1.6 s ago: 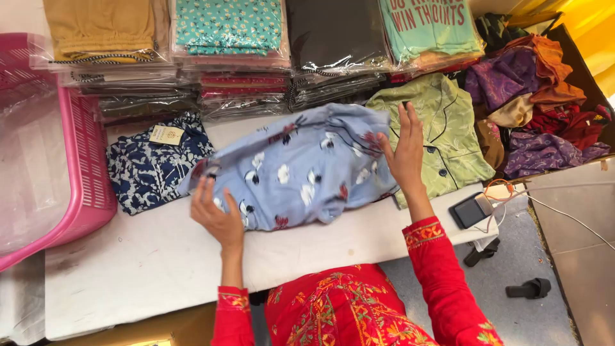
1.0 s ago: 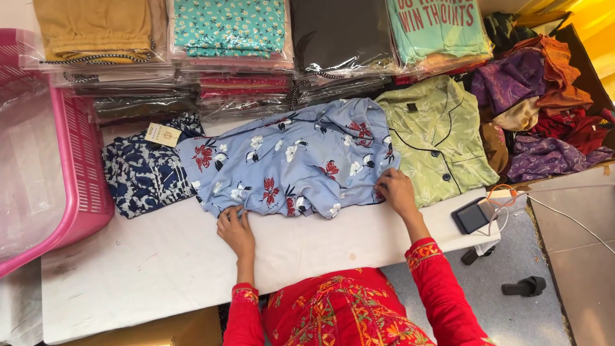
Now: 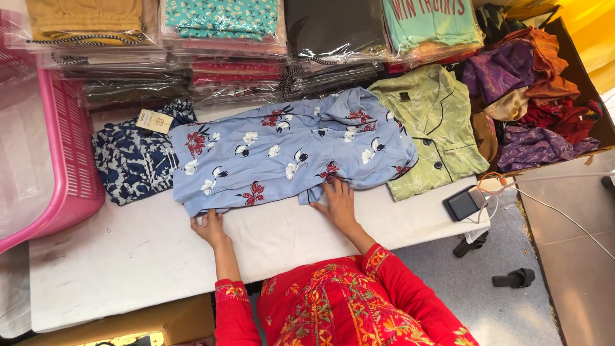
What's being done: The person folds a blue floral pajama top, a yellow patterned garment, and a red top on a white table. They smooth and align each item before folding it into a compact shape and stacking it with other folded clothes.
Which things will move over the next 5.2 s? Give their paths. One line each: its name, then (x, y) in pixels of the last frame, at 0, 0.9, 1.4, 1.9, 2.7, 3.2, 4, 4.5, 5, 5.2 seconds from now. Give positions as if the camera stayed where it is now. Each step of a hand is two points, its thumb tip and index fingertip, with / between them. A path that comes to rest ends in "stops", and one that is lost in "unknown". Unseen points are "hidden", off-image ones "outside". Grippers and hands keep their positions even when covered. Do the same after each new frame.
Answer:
blue floral pajama top: (293, 154) (294, 165) (294, 174) (295, 174) (291, 172) (289, 172) (289, 165) (298, 158) (293, 175) (293, 186)
left hand: (211, 207)/(191, 215) (247, 232)/(237, 236) (209, 246)/(185, 238) (211, 235)/(192, 235) (322, 165)/(321, 154) (256, 239)/(242, 225) (200, 219)/(195, 215) (211, 239)/(194, 232) (185, 255)/(183, 257) (194, 267)/(185, 257)
right hand: (314, 202)/(324, 182) (400, 183)/(409, 174) (399, 169)/(416, 162) (414, 176)/(435, 164) (402, 181)/(389, 175) (367, 194)/(383, 179) (389, 164)/(391, 163) (391, 191)/(400, 184) (387, 190)/(393, 191) (380, 207)/(394, 197)

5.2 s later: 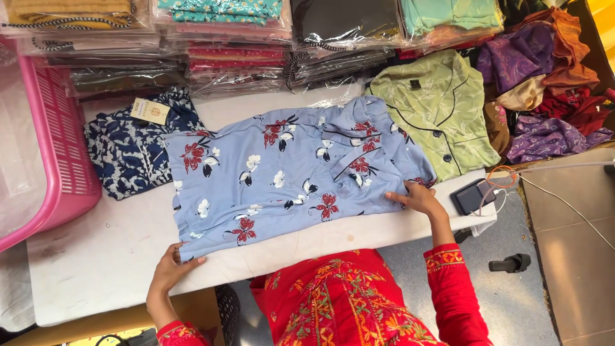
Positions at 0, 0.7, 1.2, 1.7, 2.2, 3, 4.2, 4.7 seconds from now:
left hand: (197, 258)/(187, 248) (215, 231)/(209, 231) (215, 234)/(210, 228) (195, 220)/(189, 213) (199, 251)/(185, 241) (354, 169)/(343, 156) (210, 152)/(204, 137) (195, 147)/(190, 141)
right hand: (388, 200)/(402, 189) (395, 160)/(400, 158) (382, 167)/(382, 163) (404, 152)/(404, 145) (399, 188)/(406, 178) (388, 176)/(397, 162) (329, 148)/(342, 123) (377, 95)/(377, 95)

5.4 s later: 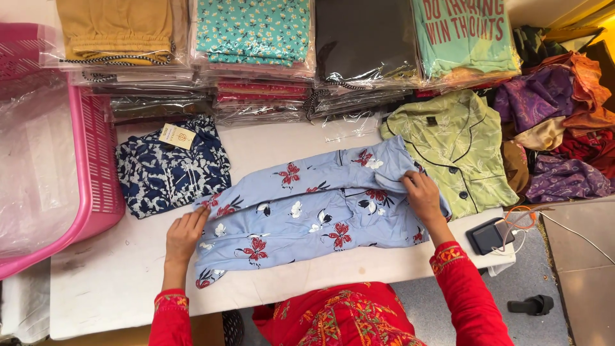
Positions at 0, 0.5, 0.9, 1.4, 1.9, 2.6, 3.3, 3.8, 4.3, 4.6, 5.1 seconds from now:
blue floral pajama top: (317, 207) (313, 208) (323, 209) (319, 206) (318, 207) (321, 205) (320, 209) (325, 213) (333, 206) (346, 204) (351, 203)
left hand: (199, 219)/(207, 206) (186, 223)/(184, 225) (201, 208)/(195, 215) (256, 210)/(248, 191) (225, 277)/(193, 263) (252, 263)/(242, 244) (223, 252)/(200, 256) (232, 279)/(220, 294) (254, 255)/(243, 254) (295, 252)/(296, 243) (316, 234)/(304, 215)
right hand: (407, 185)/(403, 179) (384, 176)/(387, 167) (354, 175)/(362, 152) (335, 181)/(344, 157) (321, 243)/(319, 208) (327, 237)/(327, 210) (275, 216)/(271, 206) (210, 210)/(197, 204) (244, 203)/(235, 198) (298, 182)/(291, 182) (298, 189)/(296, 166)

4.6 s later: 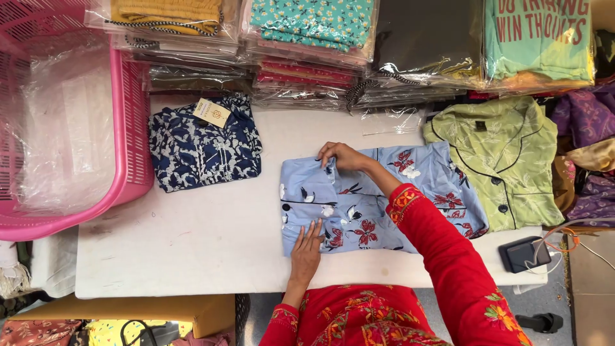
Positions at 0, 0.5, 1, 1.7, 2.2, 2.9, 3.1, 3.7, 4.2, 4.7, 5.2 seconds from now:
blue floral pajama top: (377, 200) (383, 200) (385, 200) (406, 198) (409, 200) (413, 201) (406, 201) (423, 198) (427, 202) (424, 201) (367, 179)
left hand: (317, 242)/(319, 233) (342, 227)/(332, 206) (300, 223)/(292, 214) (382, 219)/(366, 190) (373, 219)/(357, 199) (394, 173)/(416, 157) (406, 165)/(410, 164) (442, 182)/(455, 164) (404, 164)/(402, 144) (391, 170)/(378, 161) (407, 215)/(414, 211)
right hand: (329, 171)/(322, 169) (329, 178)/(329, 154) (312, 202)/(314, 173) (386, 186)/(372, 183) (386, 193)/(401, 173) (414, 220)/(432, 222) (399, 236)/(414, 232) (427, 232)/(453, 221) (415, 235)/(424, 217) (432, 225)/(428, 214) (389, 200)/(386, 187)

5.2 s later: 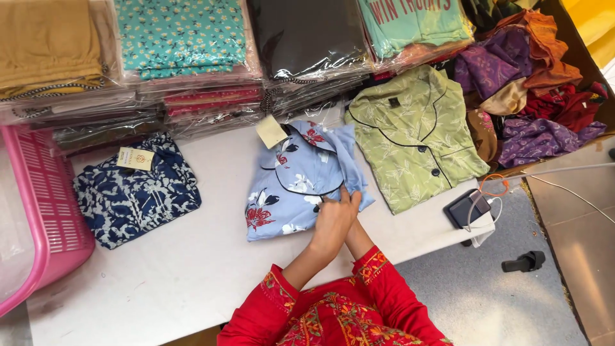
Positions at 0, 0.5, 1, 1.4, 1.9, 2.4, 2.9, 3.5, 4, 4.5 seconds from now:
blue floral pajama top: (303, 181) (299, 200) (294, 195) (293, 193) (293, 195) (292, 194) (378, 161) (421, 144) (416, 146) (414, 142)
green leaf-print pajama top: (416, 135) (416, 135) (416, 135) (416, 135) (416, 135) (416, 135) (416, 135) (416, 135) (381, 98) (382, 97)
left hand: (342, 205)/(347, 198) (318, 220)/(319, 211) (315, 148)/(295, 137) (326, 164)/(300, 142) (261, 203)/(244, 197) (261, 200)/(252, 199) (347, 173)/(337, 158) (375, 150)/(346, 151) (373, 131)/(345, 130) (366, 136)/(347, 130)
right hand: (333, 194)/(329, 182) (345, 180)/(352, 169) (324, 220)/(336, 187) (325, 218)/(333, 189) (346, 199)/(354, 182) (323, 187)/(339, 183) (405, 156)/(414, 141) (451, 127)/(465, 119) (419, 124)/(428, 107) (423, 118)/(430, 102)

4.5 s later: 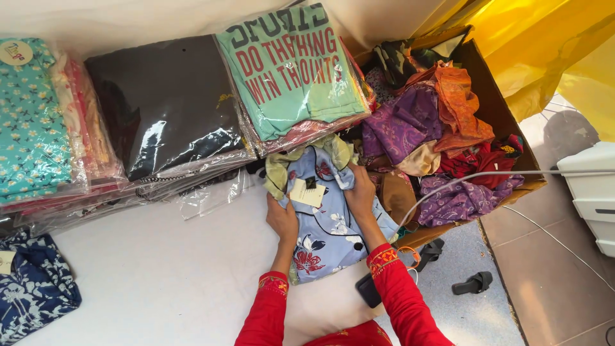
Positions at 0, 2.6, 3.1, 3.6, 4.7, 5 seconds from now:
blue floral pajama top: (327, 213) (344, 196) stops
green leaf-print pajama top: (298, 159) (318, 141) stops
yellow patterned garment: hidden outside outside outside (135, 265) (136, 266)
right hand: (344, 179)/(349, 163) (208, 299)/(207, 272) (201, 300)/(203, 274) (235, 266)/(236, 264) (344, 225)/(334, 220) (298, 241)/(290, 230)

